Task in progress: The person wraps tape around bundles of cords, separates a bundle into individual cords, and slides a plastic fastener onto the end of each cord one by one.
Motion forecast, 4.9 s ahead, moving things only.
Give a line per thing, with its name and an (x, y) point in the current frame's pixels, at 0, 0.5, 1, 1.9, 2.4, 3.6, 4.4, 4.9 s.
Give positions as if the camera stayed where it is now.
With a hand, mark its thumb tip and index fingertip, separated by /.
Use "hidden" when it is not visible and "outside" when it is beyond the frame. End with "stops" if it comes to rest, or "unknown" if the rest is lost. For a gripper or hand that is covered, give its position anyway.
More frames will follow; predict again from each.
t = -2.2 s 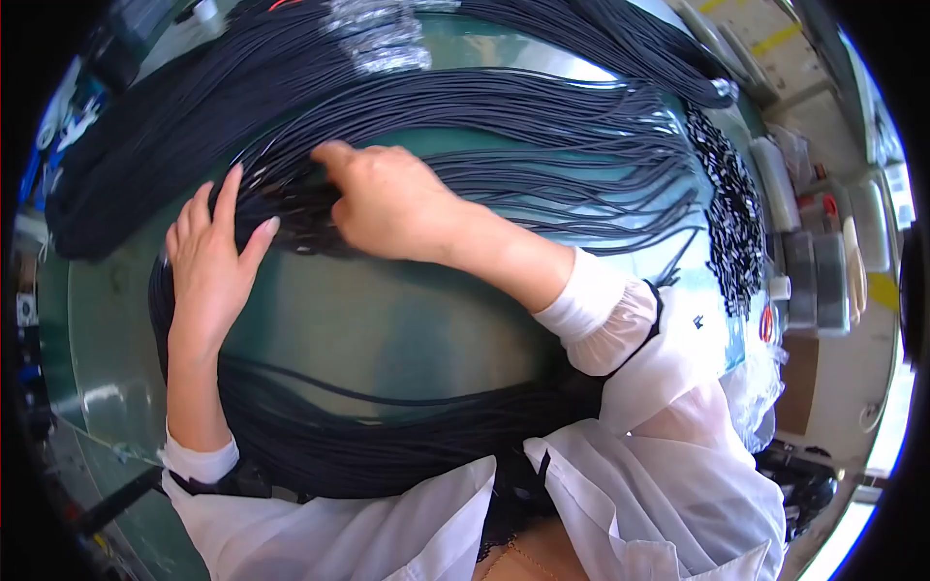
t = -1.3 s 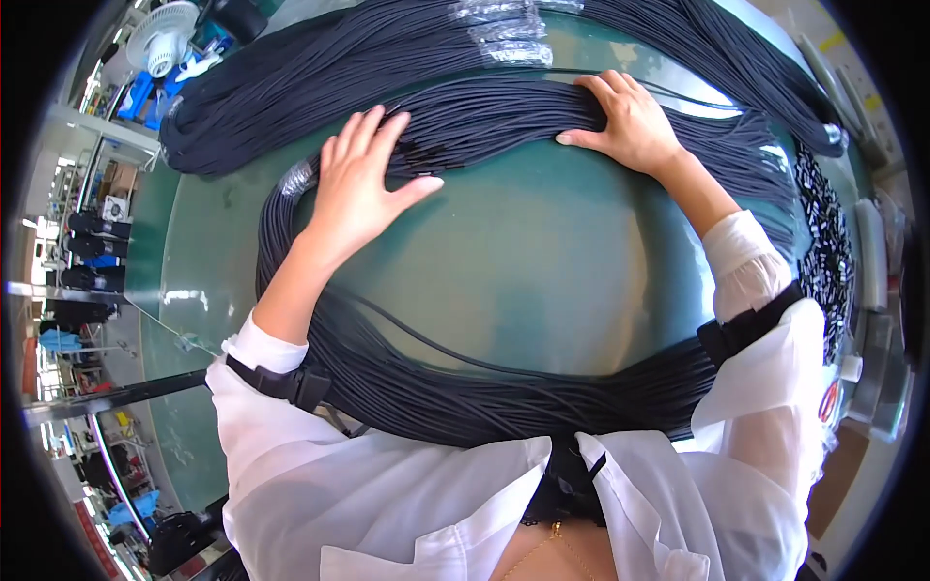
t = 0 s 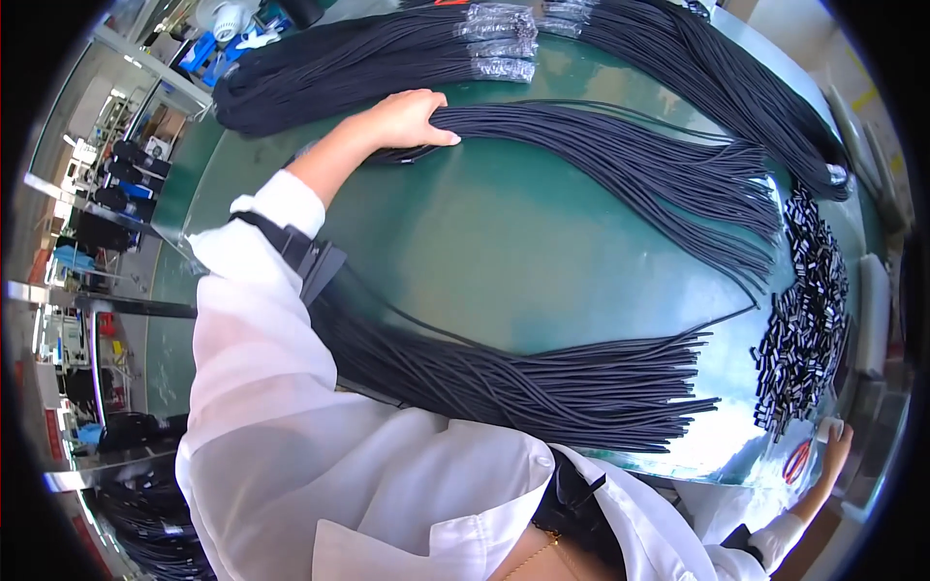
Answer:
bundle of black cords: (581, 138) (575, 131) (590, 132) (550, 123) (559, 125) (562, 108) (607, 158) (619, 157)
roll of clear tape: (830, 430) (860, 404) (514, 164) (430, 139) (436, 148) (452, 131) (446, 119) (464, 118)
left hand: (451, 141)/(437, 105) (461, 149)/(451, 92) (474, 131)/(470, 108) (454, 77)/(455, 80) (433, 165)/(454, 110) (424, 110)/(431, 90) (429, 160)/(440, 130) (419, 173)/(431, 133)
right hand: (838, 426)/(851, 421) (863, 407)/(875, 401) (564, 167)/(567, 158) (466, 157)/(468, 162) (460, 179)/(472, 175) (458, 163)/(462, 161) (450, 121)/(473, 117) (451, 105)/(457, 105)

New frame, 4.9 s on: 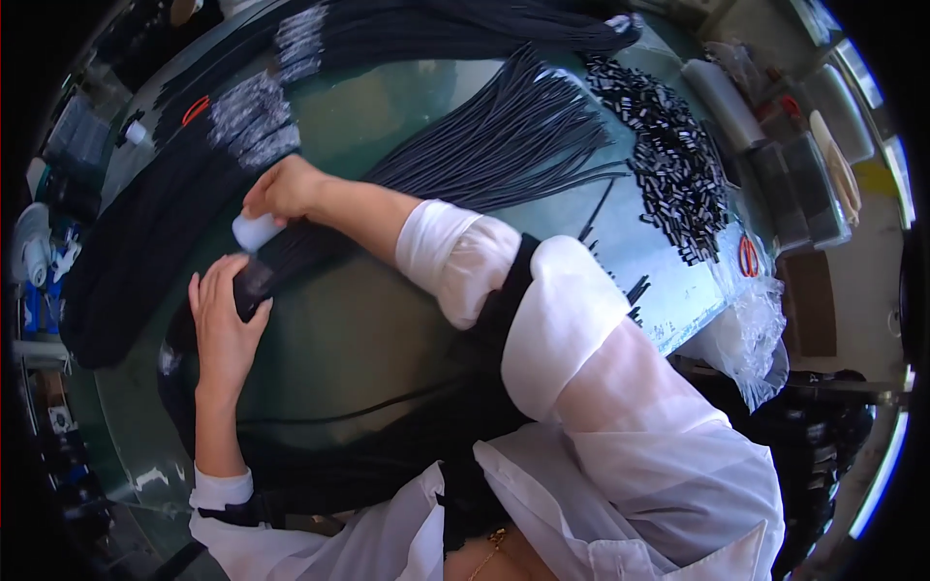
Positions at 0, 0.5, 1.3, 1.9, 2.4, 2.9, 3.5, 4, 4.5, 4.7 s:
bundle of black cords: (407, 171) (327, 206) (256, 267) (321, 292) (324, 240) (279, 253) (312, 311) (341, 268) (291, 289) (326, 324)
roll of clear tape: (256, 229) (185, 261) (270, 291) (259, 276) (197, 302) (261, 282) (270, 284) (218, 326) (257, 279) (281, 296)
left hand: (257, 307)/(239, 268) (254, 288)/(236, 255) (254, 307)/(230, 274) (284, 337)/(260, 303) (246, 320)/(216, 295) (242, 314)/(212, 290) (288, 352)/(255, 337) (269, 340)/(232, 322) (260, 340)/(225, 322) (288, 363)/(254, 345)
right hand: (239, 224)/(244, 218) (200, 266)/(190, 260) (289, 266)/(281, 236) (245, 274)/(247, 260) (213, 312)/(190, 296) (280, 309)/(278, 298) (247, 279)/(258, 264) (232, 343)/(206, 317) (308, 318)/(305, 306) (271, 269)/(279, 245)

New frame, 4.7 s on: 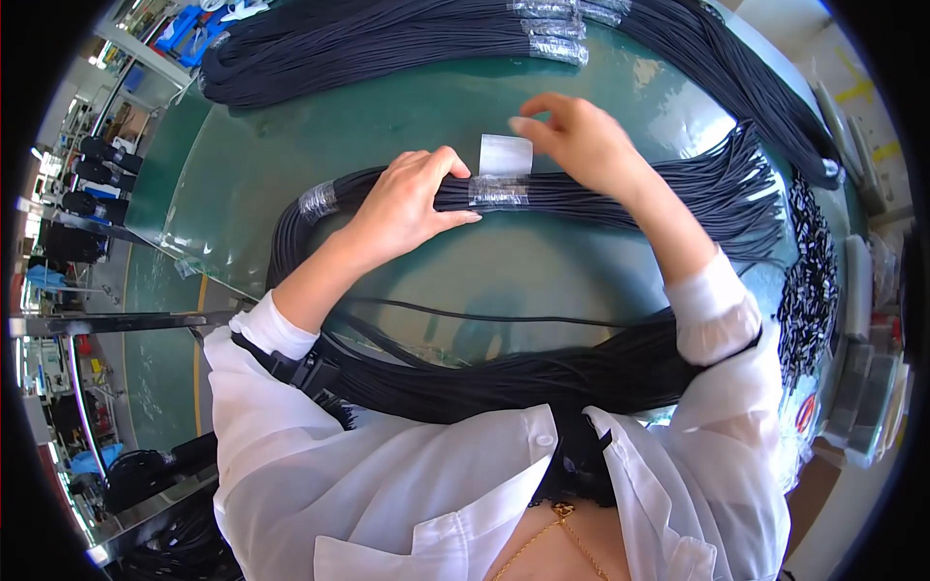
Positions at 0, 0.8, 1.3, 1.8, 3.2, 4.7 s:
bundle of black cords: (574, 196) (580, 127) (579, 154) (569, 160) (567, 91) (563, 91)
roll of clear tape: (506, 155) (493, 142) (460, 107) (523, 236) (771, 179) (766, 208)
long bundle of black cords: (480, 388) (480, 388) (480, 388) (480, 388) (480, 388) (502, 234)
left hand: (467, 210)/(453, 172) (464, 147)/(451, 115) (462, 179)/(452, 147) (467, 169)/(464, 139) (449, 82)/(451, 38) (319, 121)/(313, 106)
right hand: (522, 128)/(533, 119) (513, 172)/(508, 163) (460, 115)/(475, 100) (542, 215)/(527, 184) (782, 184)/(783, 169) (700, 320)/(692, 283)

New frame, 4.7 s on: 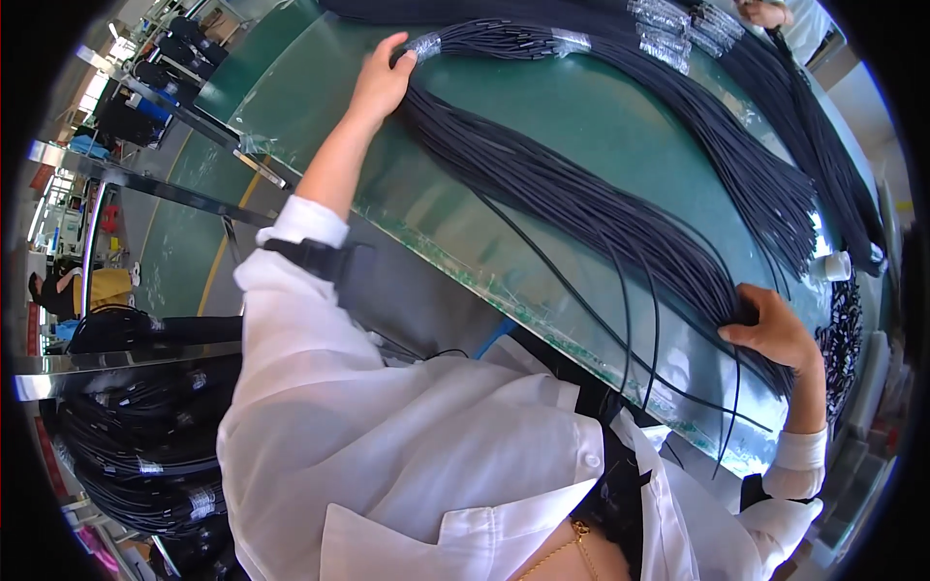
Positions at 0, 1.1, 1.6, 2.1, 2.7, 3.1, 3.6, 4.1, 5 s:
long bundle of black cords: (559, 196) (575, 204) (558, 208) (660, 340) stops
thin bunch of black cords: hidden hidden (516, 131) (637, 205) (692, 226) (683, 232) (724, 283) (723, 264) (748, 257)
left hand: (404, 56)/(402, 42) (470, 138)/(462, 103) (504, 143)/(497, 110) (485, 147)/(471, 125) (480, 146)/(473, 128) (470, 145)/(476, 124) (689, 277)/(710, 255) (744, 284)/(726, 282) (774, 285)/(765, 280)
right hand: (728, 345)/(727, 308) (533, 163)/(568, 136) (538, 157)/(545, 131) (688, 272)/(694, 261) (782, 329)/(786, 321) (755, 309)/(761, 303) (774, 330)/(780, 322) (768, 340)/(774, 332) (770, 402)/(777, 402)

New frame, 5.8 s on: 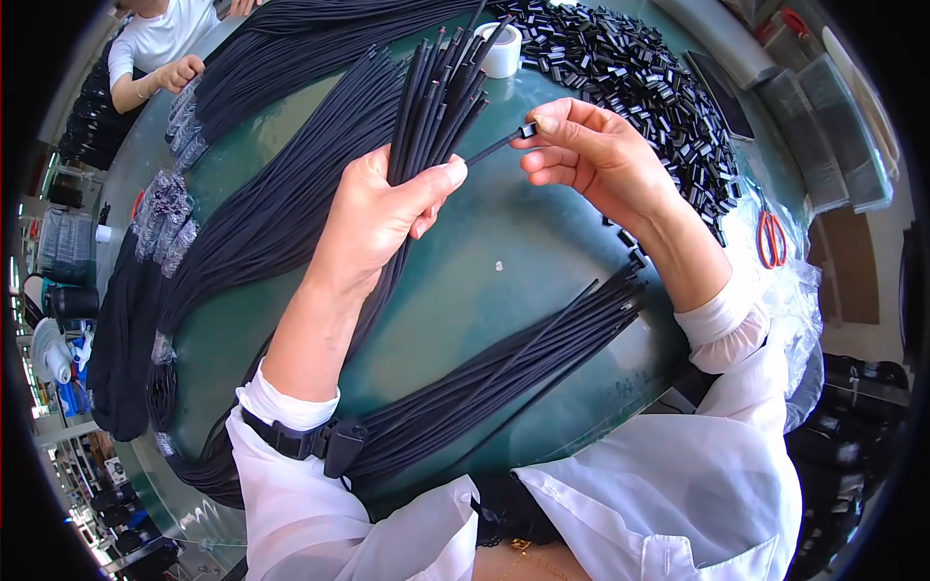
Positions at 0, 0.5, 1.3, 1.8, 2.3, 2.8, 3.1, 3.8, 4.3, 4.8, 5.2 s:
thin bunch of black cords: (407, 189) (409, 182) (421, 191) (426, 203) (379, 174) (381, 178) (401, 182) (383, 173) (389, 176) (389, 175) (433, 174)
small black plastic fastener: (527, 131) (545, 120) (512, 187) (491, 199) (452, 230) stops
small black plastic fastener: hidden hidden hidden hidden (538, 117) (517, 119) (493, 162) (447, 203) stops
small black plastic fastener: hidden hidden hidden hidden hidden hidden hidden (561, 100) (510, 113) (506, 127) (499, 149)
single black cord: (487, 151) (488, 151) (502, 188) (492, 198) (439, 245) stops
single black cord: hidden hidden hidden hidden hidden (462, 139) (478, 166) (430, 219) stops
single black cord: hidden hidden hidden hidden hidden hidden hidden hidden (466, 139) (467, 141) (464, 165)
left hand: (464, 166)/(451, 179) (468, 170)/(458, 180) (487, 188)/(478, 195) (489, 205)/(491, 193) (434, 144)/(426, 155) (441, 154)/(417, 165) (463, 157)/(441, 182) (432, 139)/(424, 163) (443, 150)/(425, 172) (449, 147)/(430, 180) (479, 167)/(475, 169)
right hand: (542, 120)/(530, 123) (546, 112)/(535, 112) (540, 168)/(544, 172) (505, 170)/(498, 172) (552, 110)/(546, 96) (526, 114)/(516, 110) (504, 155)/(496, 146) (566, 92)/(563, 82) (527, 99)/(519, 104) (523, 112)/(514, 119) (502, 161)/(505, 163)

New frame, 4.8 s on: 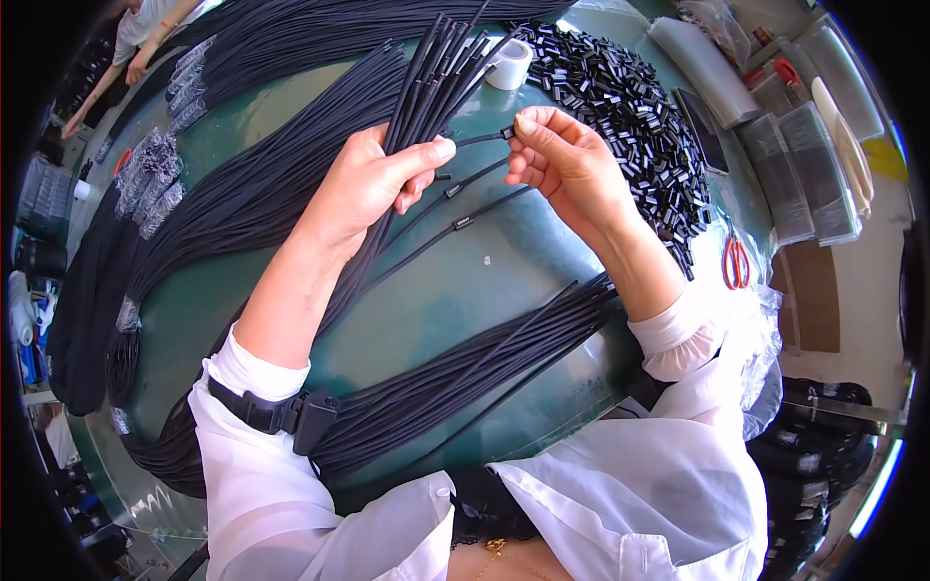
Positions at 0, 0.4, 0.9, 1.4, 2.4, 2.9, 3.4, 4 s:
thin bunch of black cords: (395, 160) (434, 167) (415, 188) (405, 155) (439, 175) (417, 160) (409, 157) (403, 152)
small black plastic fastener: (509, 132) (499, 152) (487, 176) (476, 199) hidden hidden hidden hidden
small black plastic fastener: hidden hidden hidden (547, 175) (488, 184) (470, 200) stops
small black plastic fastener: hidden hidden hidden hidden hidden (570, 139) (575, 111) (565, 104)
single black cord: (472, 139) (465, 162) (457, 188) (449, 214) hidden hidden hidden hidden
left hand: (457, 142)/(433, 170) (480, 165)/(474, 167) (471, 180)/(462, 173) (457, 143)/(441, 156) (494, 183)/(480, 186) (472, 146)/(462, 157) (463, 143)/(453, 161) (453, 137)/(448, 155)
right hand: (527, 121)/(517, 126) (501, 163)/(502, 165) (526, 161)/(526, 166) (559, 174)/(555, 161) (494, 189)/(496, 183) (576, 141)/(575, 130) (588, 112)/(574, 108) (581, 99)/(571, 97)

